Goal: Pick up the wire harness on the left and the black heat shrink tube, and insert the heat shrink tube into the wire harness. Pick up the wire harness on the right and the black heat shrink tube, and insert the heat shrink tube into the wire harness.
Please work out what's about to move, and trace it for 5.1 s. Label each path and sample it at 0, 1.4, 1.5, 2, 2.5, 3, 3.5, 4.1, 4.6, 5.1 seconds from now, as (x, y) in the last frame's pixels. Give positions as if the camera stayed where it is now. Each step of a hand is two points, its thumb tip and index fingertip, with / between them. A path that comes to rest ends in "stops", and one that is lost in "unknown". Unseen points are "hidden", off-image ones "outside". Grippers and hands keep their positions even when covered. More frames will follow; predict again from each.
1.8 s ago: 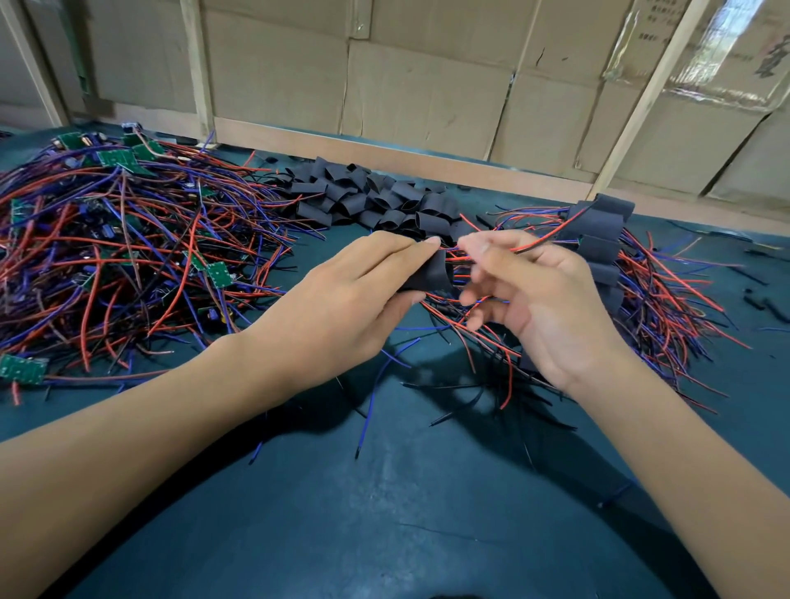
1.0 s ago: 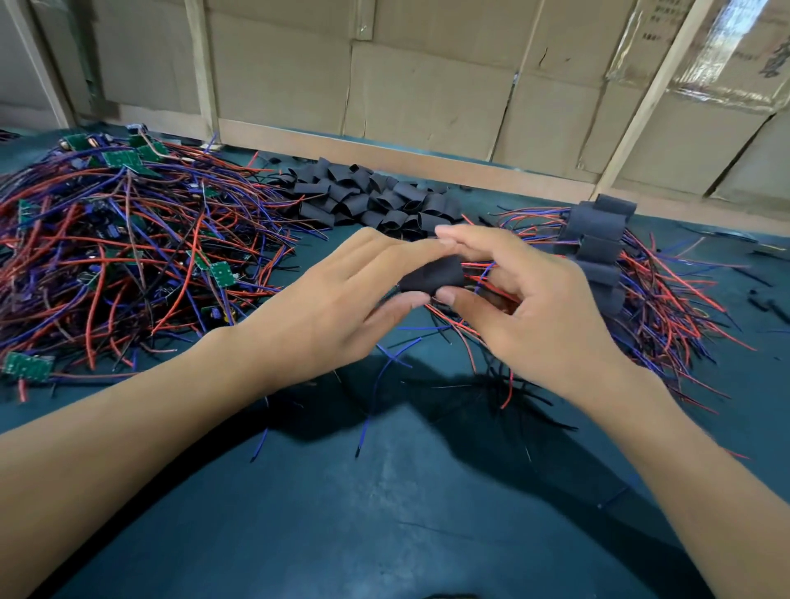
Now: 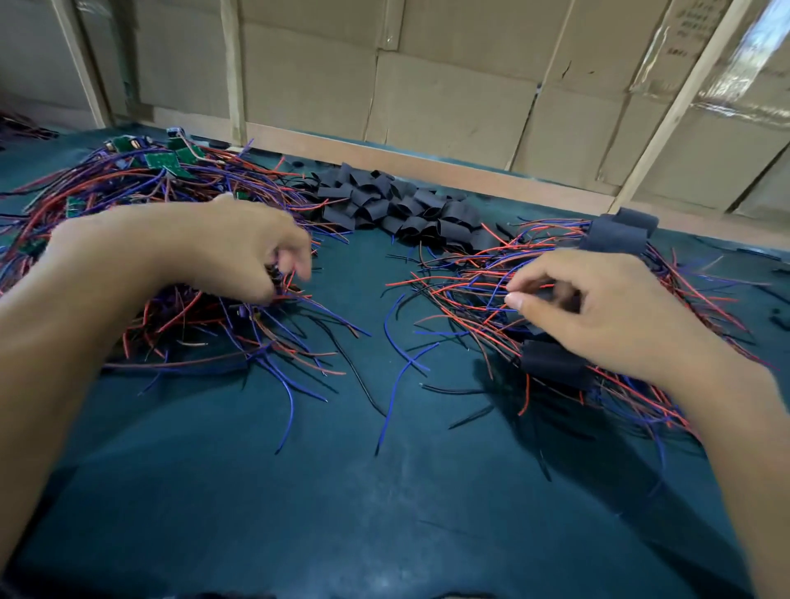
wire harness with green circuit board: (279, 279) (440, 256) (487, 245) (550, 273) (589, 253) (583, 258) (601, 245) (657, 225) (603, 239) (672, 218)
black heat shrink tube: hidden hidden hidden hidden hidden (403, 216) (445, 273) (448, 270) (460, 285) (455, 274)
left hand: (274, 301)/(304, 290) (421, 275)/(422, 243) (407, 258)/(410, 253) (436, 291)/(419, 300) (379, 232)/(420, 214) (380, 223)/(388, 223) (443, 287)/(422, 284) (437, 285)/(422, 279) (445, 296)/(430, 290) (443, 285)/(427, 281)
right hand: (514, 302)/(512, 302) (509, 251)/(488, 261) (547, 229)/(525, 239) (488, 275)/(471, 272) (526, 253)/(524, 239) (522, 256)/(527, 246) (547, 230)/(533, 232) (597, 203)/(564, 225) (550, 226)/(527, 250) (602, 205)/(587, 228)

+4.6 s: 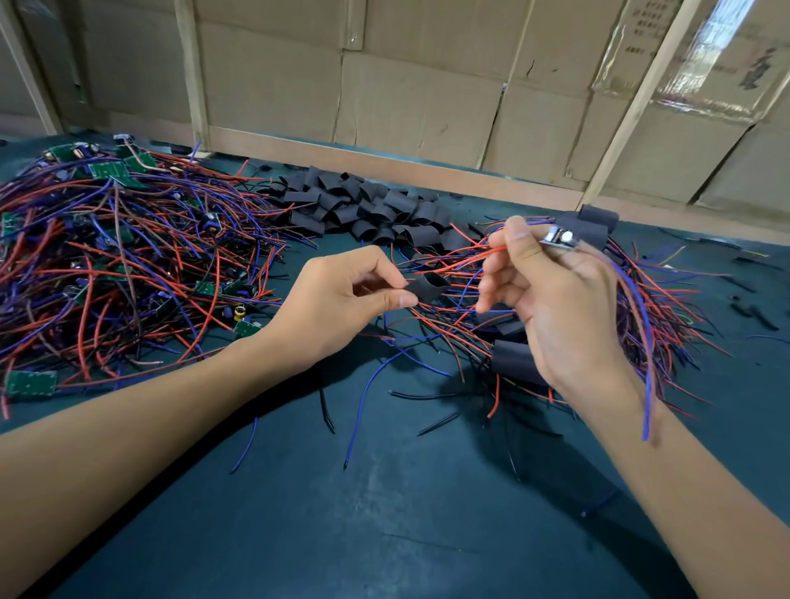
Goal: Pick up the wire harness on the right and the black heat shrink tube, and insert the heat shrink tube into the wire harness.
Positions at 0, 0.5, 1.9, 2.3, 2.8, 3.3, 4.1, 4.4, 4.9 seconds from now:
wire harness with green circuit board: (559, 238) (621, 217) (463, 259) (454, 259) (453, 261) (452, 262) (442, 283) (434, 285) (442, 284)
black heat shrink tube: (426, 288) (421, 277) (419, 265) (425, 267) (426, 265) (425, 267) (422, 282) (423, 285) (429, 287)
left hand: (411, 300)/(396, 295) (409, 289)/(393, 285) (405, 277)/(396, 267) (408, 282)/(397, 272) (404, 277)/(396, 271) (411, 278)/(398, 277) (400, 288)/(395, 293) (404, 290)/(398, 295) (426, 304)/(414, 279)
right hand: (510, 227)/(489, 251) (559, 204)/(544, 228) (473, 262)/(472, 257) (473, 260)/(464, 259) (468, 265)/(459, 264) (464, 271)/(458, 267) (454, 289)/(458, 290) (439, 287)/(448, 286) (461, 276)/(466, 273)

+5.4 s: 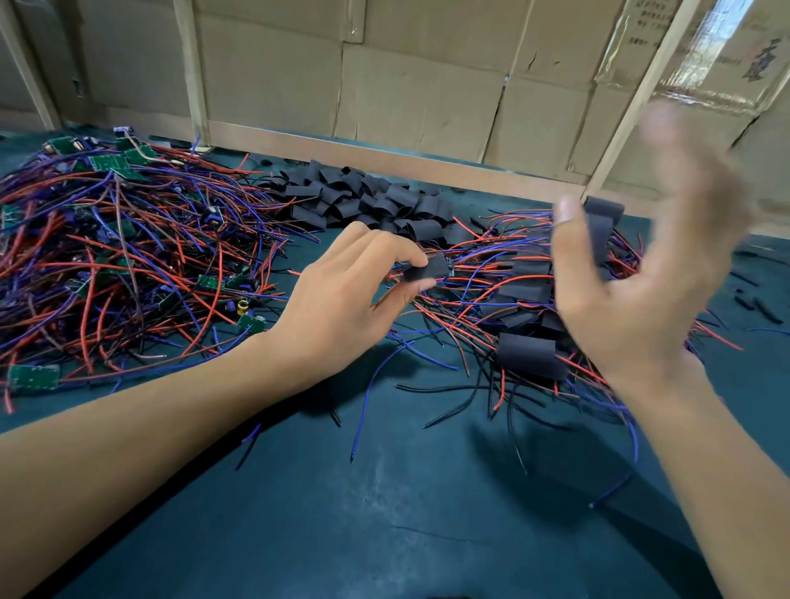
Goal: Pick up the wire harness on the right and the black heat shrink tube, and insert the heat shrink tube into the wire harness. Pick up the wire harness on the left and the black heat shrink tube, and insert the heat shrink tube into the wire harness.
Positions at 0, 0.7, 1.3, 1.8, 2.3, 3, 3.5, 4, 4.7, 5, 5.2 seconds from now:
wire harness with green circuit board: (434, 268) (441, 281) (521, 349) hidden hidden hidden hidden hidden hidden hidden hidden
black heat shrink tube: (426, 268) (440, 281) (516, 349) (531, 352) hidden hidden hidden hidden hidden hidden hidden
wire harness with green circuit board: hidden hidden hidden hidden (304, 286) (420, 288) (421, 275) (426, 283) (382, 185) (370, 185) (346, 175)
left hand: (422, 276)/(409, 258) (427, 288)/(421, 276) (247, 245)/(227, 226) (296, 330)/(287, 311) (370, 259)/(361, 255) (435, 261)/(443, 272) (408, 290)/(411, 250) (421, 306)/(418, 284) (386, 206)/(397, 222) (383, 189)/(410, 206) (346, 165)/(376, 182)
right hand: (578, 198)/(645, 138) (442, 289)/(438, 226) (513, 352)/(510, 341) (503, 335)/(532, 327) (468, 292)/(482, 307) (402, 303)/(405, 324) (461, 246)/(442, 263) (462, 253)/(443, 259) (467, 257)/(493, 210) (504, 235)/(495, 240) (455, 275)/(448, 252)

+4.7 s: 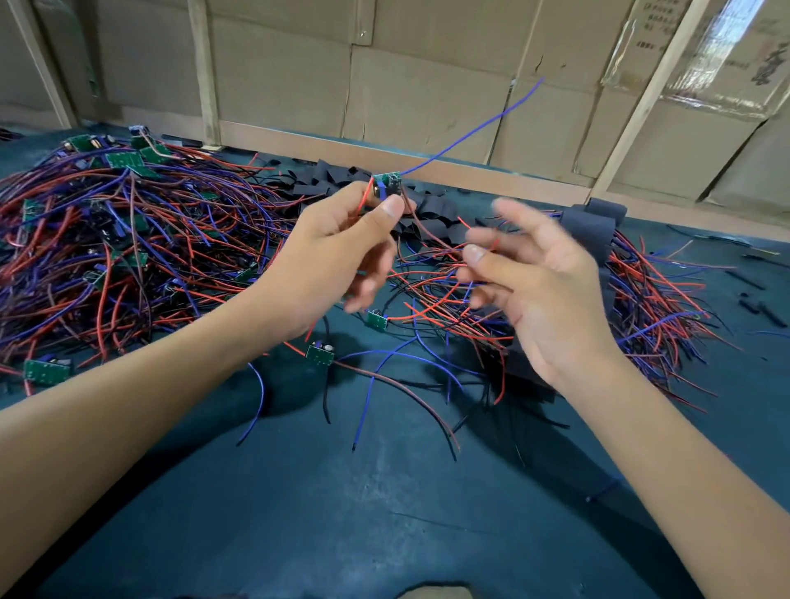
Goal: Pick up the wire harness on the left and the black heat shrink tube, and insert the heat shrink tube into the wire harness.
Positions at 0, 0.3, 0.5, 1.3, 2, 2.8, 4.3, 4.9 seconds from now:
wire harness with green circuit board: (388, 184) (376, 184) (353, 173) (509, 251) (587, 218) (583, 217) (451, 249) (458, 254)
black heat shrink tube: hidden hidden hidden hidden (431, 230) (393, 259) (419, 248) (430, 253)
left hand: (391, 204)/(401, 220) (389, 188)/(414, 204) (353, 164)/(381, 180) (407, 215)/(397, 257) (423, 239)/(410, 227) (389, 274)/(398, 247) (404, 257)/(414, 224) (420, 258)/(424, 228)
right hand: (469, 255)/(496, 210) (506, 233)/(497, 238) (458, 273)/(451, 250) (492, 221)/(473, 249) (545, 206)/(527, 222) (538, 206)/(541, 219) (471, 257)/(464, 256) (471, 255)/(472, 257)

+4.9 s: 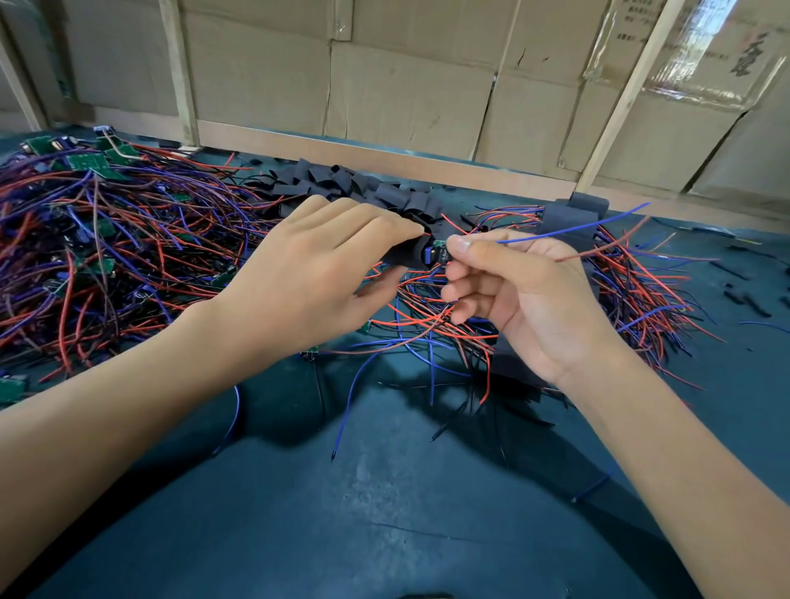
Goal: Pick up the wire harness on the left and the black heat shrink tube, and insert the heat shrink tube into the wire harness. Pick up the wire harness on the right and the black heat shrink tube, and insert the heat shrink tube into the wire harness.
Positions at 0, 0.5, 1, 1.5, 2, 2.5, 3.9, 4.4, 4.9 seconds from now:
wire harness with green circuit board: (436, 252) (433, 256) (433, 246) (418, 247) (426, 260) (535, 316) hidden hidden hidden
black heat shrink tube: (409, 252) (414, 257) (404, 247) (401, 247) (417, 260) (533, 316) hidden hidden hidden
wire harness with green circuit board: (309, 352) (309, 352) (309, 352) (309, 352) (312, 343) (315, 335) (412, 249) (475, 217) (469, 218)
left hand: (398, 257)/(401, 227) (403, 265)/(410, 228) (393, 264)/(406, 220) (387, 255)/(396, 216) (406, 265)/(419, 215) (316, 370)/(328, 334) (401, 248)/(396, 270) (288, 222)/(281, 212) (301, 230)/(285, 220)
right hand: (448, 253)/(450, 255) (441, 263)/(448, 266) (449, 249)/(451, 250) (446, 254)/(440, 259) (434, 275)/(428, 215) (549, 311)/(532, 308) (428, 262)/(420, 250) (492, 226)/(486, 217) (485, 232)/(479, 222)

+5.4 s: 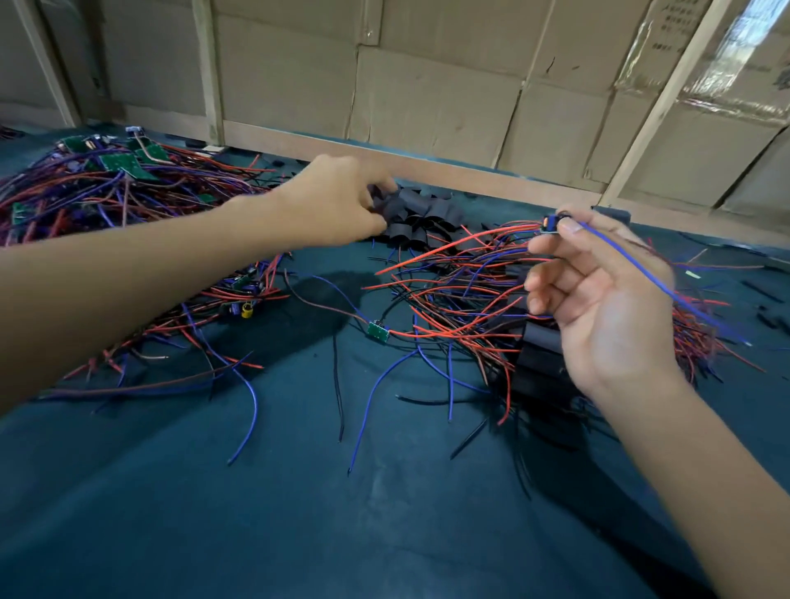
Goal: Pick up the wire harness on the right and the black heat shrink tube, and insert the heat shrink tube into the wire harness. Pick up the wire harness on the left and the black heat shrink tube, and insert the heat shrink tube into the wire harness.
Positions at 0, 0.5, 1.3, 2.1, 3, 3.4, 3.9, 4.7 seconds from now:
wire harness with green circuit board: (554, 222) (609, 202) (431, 282) (425, 297) (406, 286) (408, 295) (478, 275) (544, 309)
black heat shrink tube: (384, 203) (386, 294) (396, 295) (398, 299) (392, 286) (397, 296) (473, 275) (541, 309)
left hand: (378, 226)/(391, 192) (380, 317)/(398, 281) (387, 316)/(399, 260) (389, 318)/(402, 268) (384, 307)/(394, 254) (387, 312)/(395, 264) (348, 270)/(345, 204) (289, 228)/(282, 231)
right hand: (558, 228)/(562, 221) (613, 206)/(613, 195) (447, 300)/(434, 273) (443, 314)/(439, 288) (599, 187)/(514, 218) (440, 314)/(419, 292) (504, 267)/(504, 283) (544, 294)/(573, 312)

